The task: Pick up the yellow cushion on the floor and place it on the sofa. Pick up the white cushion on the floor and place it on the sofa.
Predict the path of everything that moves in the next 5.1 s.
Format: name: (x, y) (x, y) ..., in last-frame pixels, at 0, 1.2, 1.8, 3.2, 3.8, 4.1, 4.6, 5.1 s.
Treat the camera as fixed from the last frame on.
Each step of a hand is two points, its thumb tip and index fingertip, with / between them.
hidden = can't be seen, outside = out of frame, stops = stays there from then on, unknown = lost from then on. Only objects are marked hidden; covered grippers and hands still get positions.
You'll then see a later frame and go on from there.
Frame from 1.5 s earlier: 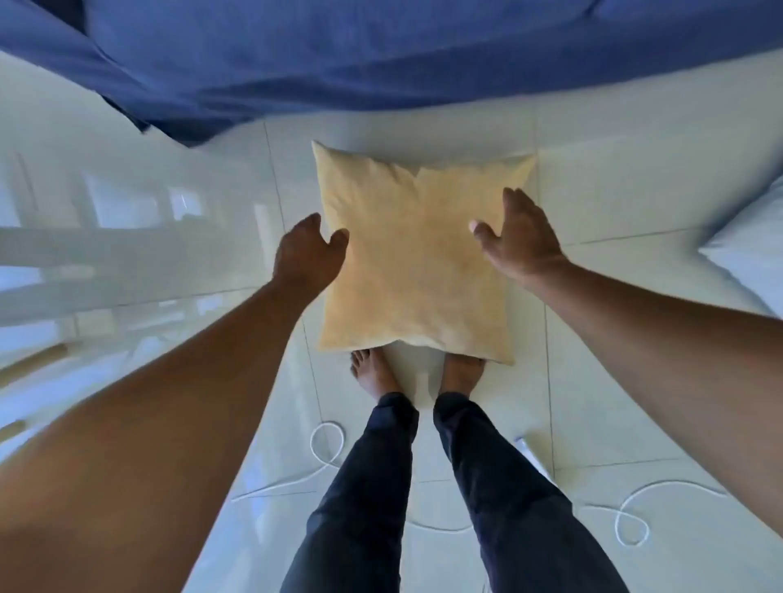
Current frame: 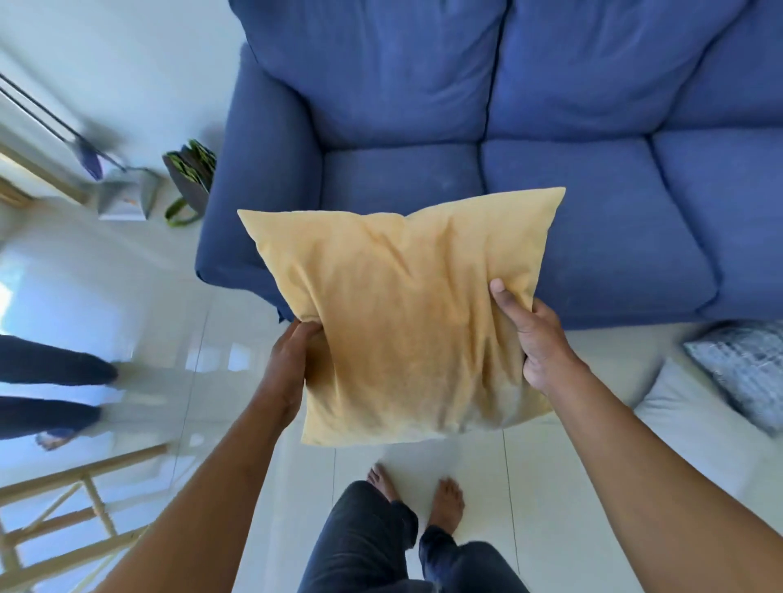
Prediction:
yellow cushion: (410, 318) (393, 93) (390, 100) (392, 108) stops
left hand: (319, 322)/(336, 315) (331, 47)/(327, 62) (330, 31)/(323, 47) (587, 152)/(586, 134) outside outside (729, 389)/(713, 377) (716, 415)/(680, 410)
right hand: (491, 277)/(486, 280) (428, 62)/(440, 66) (439, 31)/(449, 40) (652, 193)/(695, 199) outside outside (774, 454)/outside (748, 445)/(732, 462)

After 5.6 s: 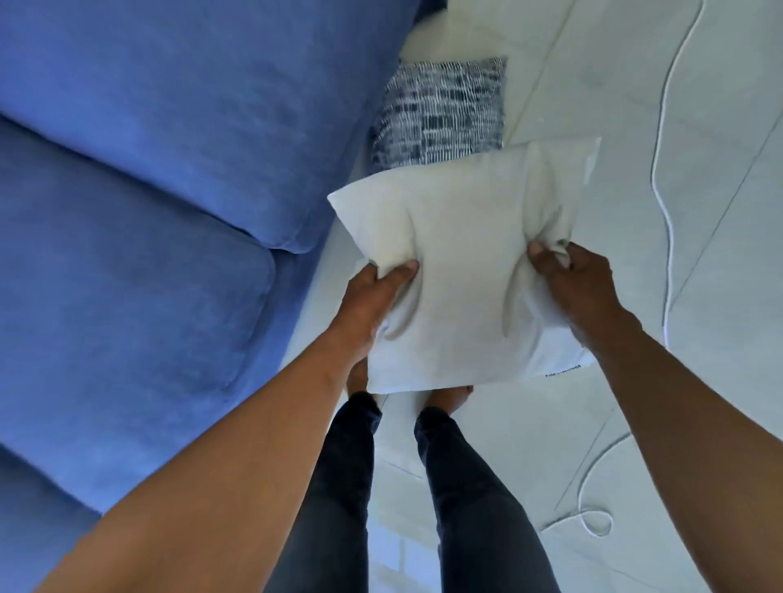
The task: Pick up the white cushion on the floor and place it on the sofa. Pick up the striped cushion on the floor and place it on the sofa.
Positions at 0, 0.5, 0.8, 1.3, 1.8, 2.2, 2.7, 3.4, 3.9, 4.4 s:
white cushion: (465, 269) (213, 254) outside outside outside outside outside stops
left hand: (411, 265)/(402, 260) outside/(5, 316) outside outside outside outside outside outside outside outside
right hand: (529, 241)/(534, 265) (187, 186)/(214, 196) outside outside outside outside outside outside outside outside

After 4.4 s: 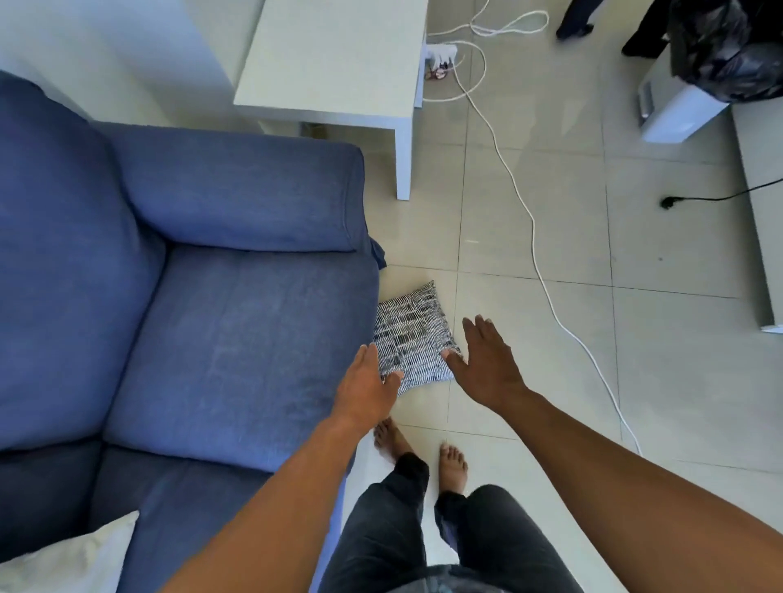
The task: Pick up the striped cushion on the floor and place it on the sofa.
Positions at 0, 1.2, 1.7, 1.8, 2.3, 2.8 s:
black and white striped cushion: (411, 339) (428, 327) (449, 273) (440, 262) (225, 287) (71, 326)
left hand: (397, 366)/(367, 340) (415, 326)/(407, 332) (427, 294)/(419, 288) (405, 297)/(395, 286) (204, 346)/(180, 342) (45, 385)/(29, 390)
right hand: (445, 347)/(467, 317) (441, 319)/(448, 324) (483, 243)/(488, 251) (471, 227)/(471, 235) (278, 250)/(279, 229) (114, 275)/(110, 256)

